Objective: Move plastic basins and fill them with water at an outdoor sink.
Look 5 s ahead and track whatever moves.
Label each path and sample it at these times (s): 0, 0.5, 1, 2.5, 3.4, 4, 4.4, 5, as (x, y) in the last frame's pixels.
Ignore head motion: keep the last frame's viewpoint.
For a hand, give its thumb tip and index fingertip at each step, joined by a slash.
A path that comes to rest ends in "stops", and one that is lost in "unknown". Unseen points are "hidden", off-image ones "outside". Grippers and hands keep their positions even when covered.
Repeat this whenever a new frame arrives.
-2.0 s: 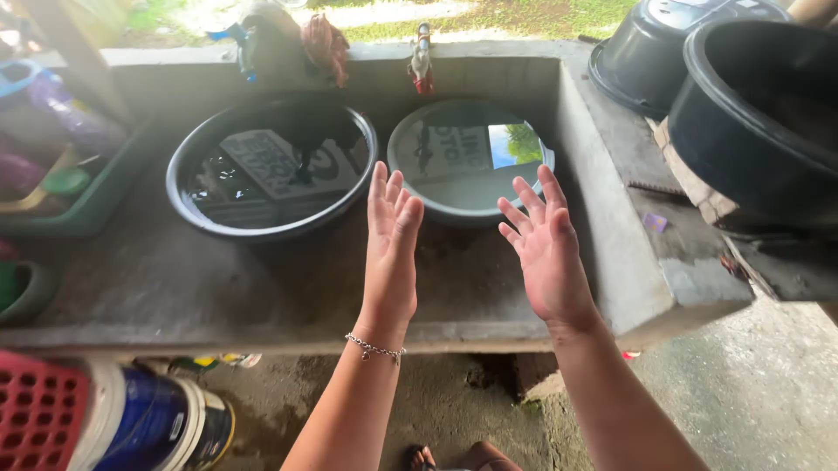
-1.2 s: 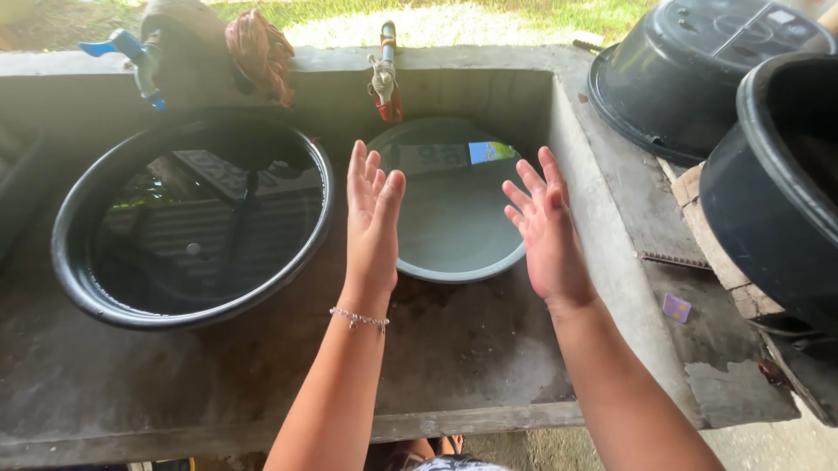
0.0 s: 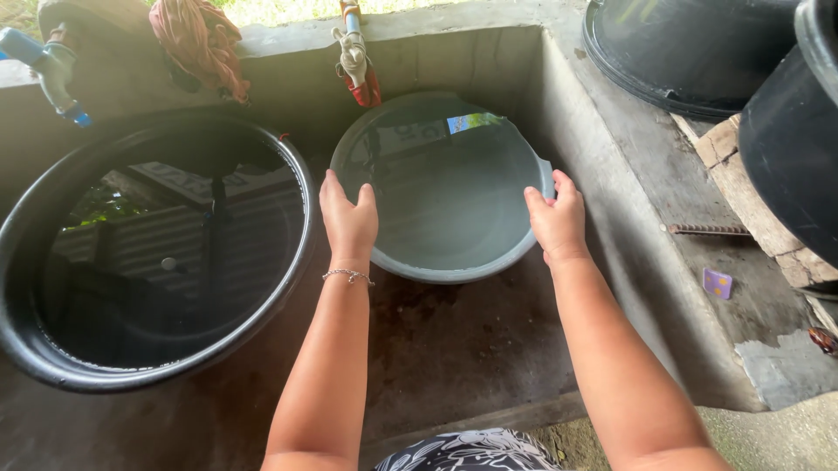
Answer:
grey plastic basin with broken rim: (439, 187) (436, 191) (437, 198) (442, 234) (452, 262) (452, 248) (428, 236) (380, 298)
left hand: (367, 185)/(328, 170) (346, 207)/(318, 178) (345, 211)/(318, 181) (344, 216)/(343, 223) (342, 238)/(340, 246) (316, 226)/(319, 241) (272, 252)/(278, 267) (185, 391)/(197, 409)
right hand: (528, 189)/(556, 171) (522, 195)/(547, 166) (529, 209)/(541, 196) (534, 221)/(535, 213) (548, 230)/(550, 221) (550, 200)/(553, 191) (502, 165)/(499, 155) (435, 186)/(430, 179)

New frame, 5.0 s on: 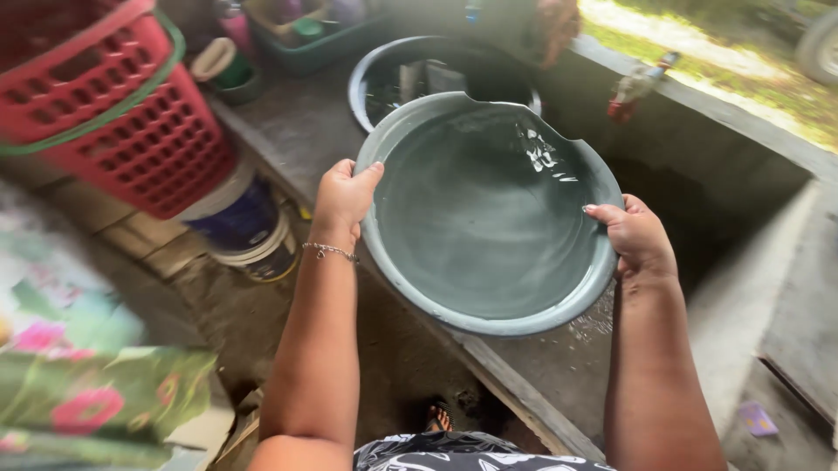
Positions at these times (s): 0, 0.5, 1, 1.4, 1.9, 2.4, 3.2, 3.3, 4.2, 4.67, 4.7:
grey plastic basin with broken rim: (487, 213) (384, 239) (219, 300) (55, 396) outside outside outside outside outside outside hidden
left hand: (379, 162)/(373, 177) (256, 214)/(259, 225) (31, 331)/(43, 341) outside outside outside unknown
right hand: (591, 206)/(594, 201) (479, 209)/(483, 204) (319, 234)/(321, 226) (152, 289)/(154, 275) outside outside outside outside outside outside outside

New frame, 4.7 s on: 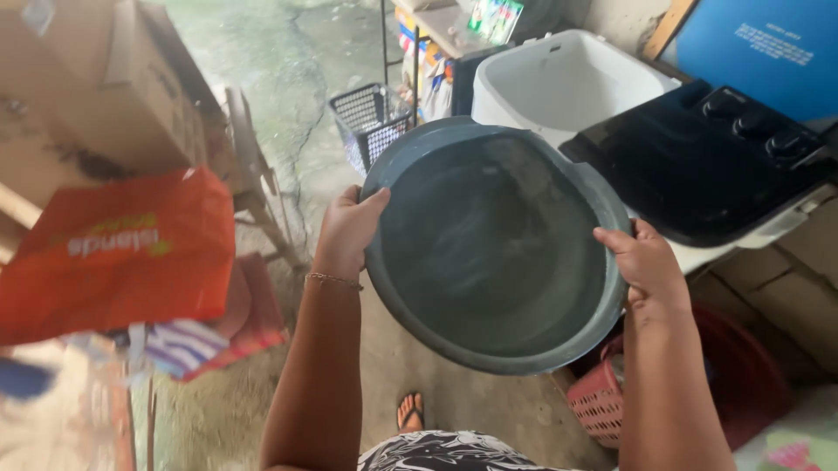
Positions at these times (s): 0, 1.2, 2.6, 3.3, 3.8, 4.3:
grey plastic basin with broken rim: (496, 245) (499, 87) (522, 50) stops
left hand: (385, 189)/(388, 193) (433, 28)/(433, 37) outside outside outside outside
right hand: (600, 229)/(604, 219) (583, 84)/(590, 87) (581, 66)/(594, 74) (583, 70)/(594, 77) (581, 76)/(593, 86) (580, 73)/(592, 86)

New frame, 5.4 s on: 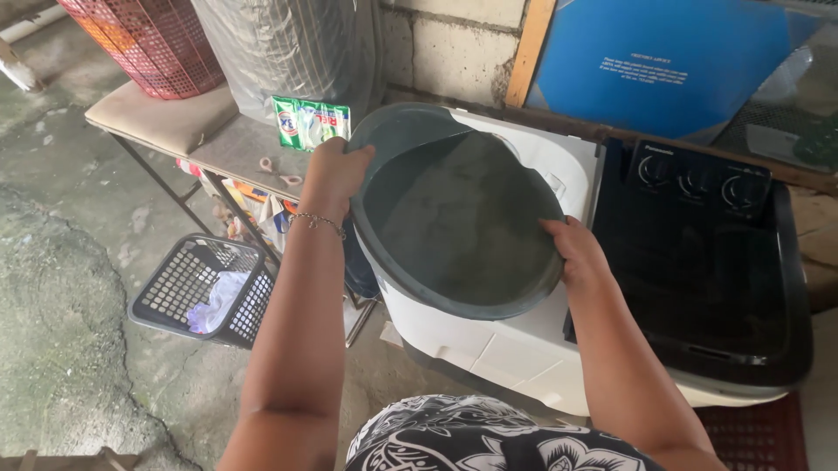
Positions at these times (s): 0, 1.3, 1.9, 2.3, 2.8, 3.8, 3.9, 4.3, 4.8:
grey plastic basin with broken rim: (457, 212) (455, 209) (450, 206) (440, 204) (441, 198) (464, 187) (465, 186) (478, 187) (471, 180)
left hand: (371, 147)/(359, 151) (376, 133)/(361, 139) (379, 126)/(363, 129) (377, 120)/(362, 120) (388, 102)/(377, 100) (473, 70)/(472, 66) (483, 65)/(481, 66) (516, 71)/(518, 68) (480, 60)/(479, 56)
right hand: (543, 218)/(544, 215) (538, 226)/(537, 221) (527, 233)/(520, 233) (514, 241)/(509, 241) (502, 247)/(490, 252) (486, 252)/(464, 257) (484, 252)/(463, 259) (483, 251)/(463, 257) (488, 246)/(468, 250)

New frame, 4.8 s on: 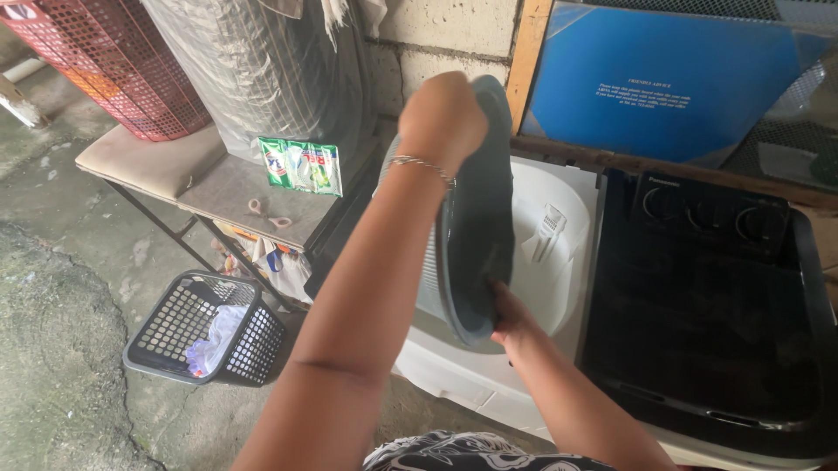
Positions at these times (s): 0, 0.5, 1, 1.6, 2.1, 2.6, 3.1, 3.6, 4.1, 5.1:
grey plastic basin with broken rim: (465, 216) (456, 211) (454, 212) (440, 203) (446, 201) (474, 189) (481, 212) (557, 235) outside hidden
left hand: (464, 106)/(463, 100) (358, 164)/(350, 170) (350, 188)/(347, 201) (498, 86)/(500, 86) (537, 112)/(538, 114) (398, 120)/(394, 118) (375, 194)/(373, 211) (449, 172)/(442, 177) (778, 254)/(759, 257) unknown
right hand: (488, 277)/(467, 281) (561, 222)/(579, 223) (563, 202)/(573, 208) (483, 249)/(460, 251) (473, 253)/(453, 254) (551, 223)/(536, 236) (590, 184)/(619, 184) (711, 250)/(748, 259) outside unknown

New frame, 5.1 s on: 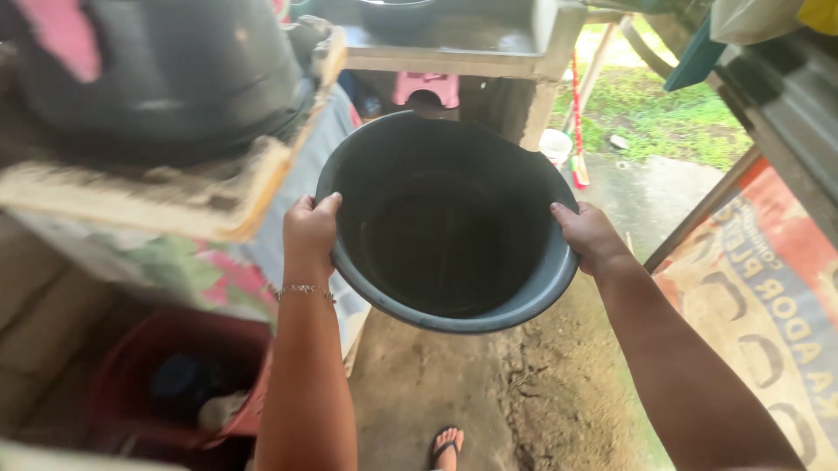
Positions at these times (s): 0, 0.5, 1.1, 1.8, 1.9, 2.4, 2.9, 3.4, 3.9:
grey plastic basin with broken rim: (448, 221) (534, 138) (532, 81) (490, 33) (486, 29) (482, 6) outside outside outside
left hand: (334, 194)/(337, 203) (448, 112)/(449, 120) (460, 63)/(460, 70) (431, 15)/(430, 24) (428, 9)/(428, 17) outside outside outside outside
right hand: (553, 204)/(546, 210) (617, 129)/(616, 140) (598, 69)/(594, 79) (549, 27)/(547, 35) (543, 26)/(544, 37) (530, 2)/(535, 11) outside/(522, 2) outside (516, 1)/(522, 14)

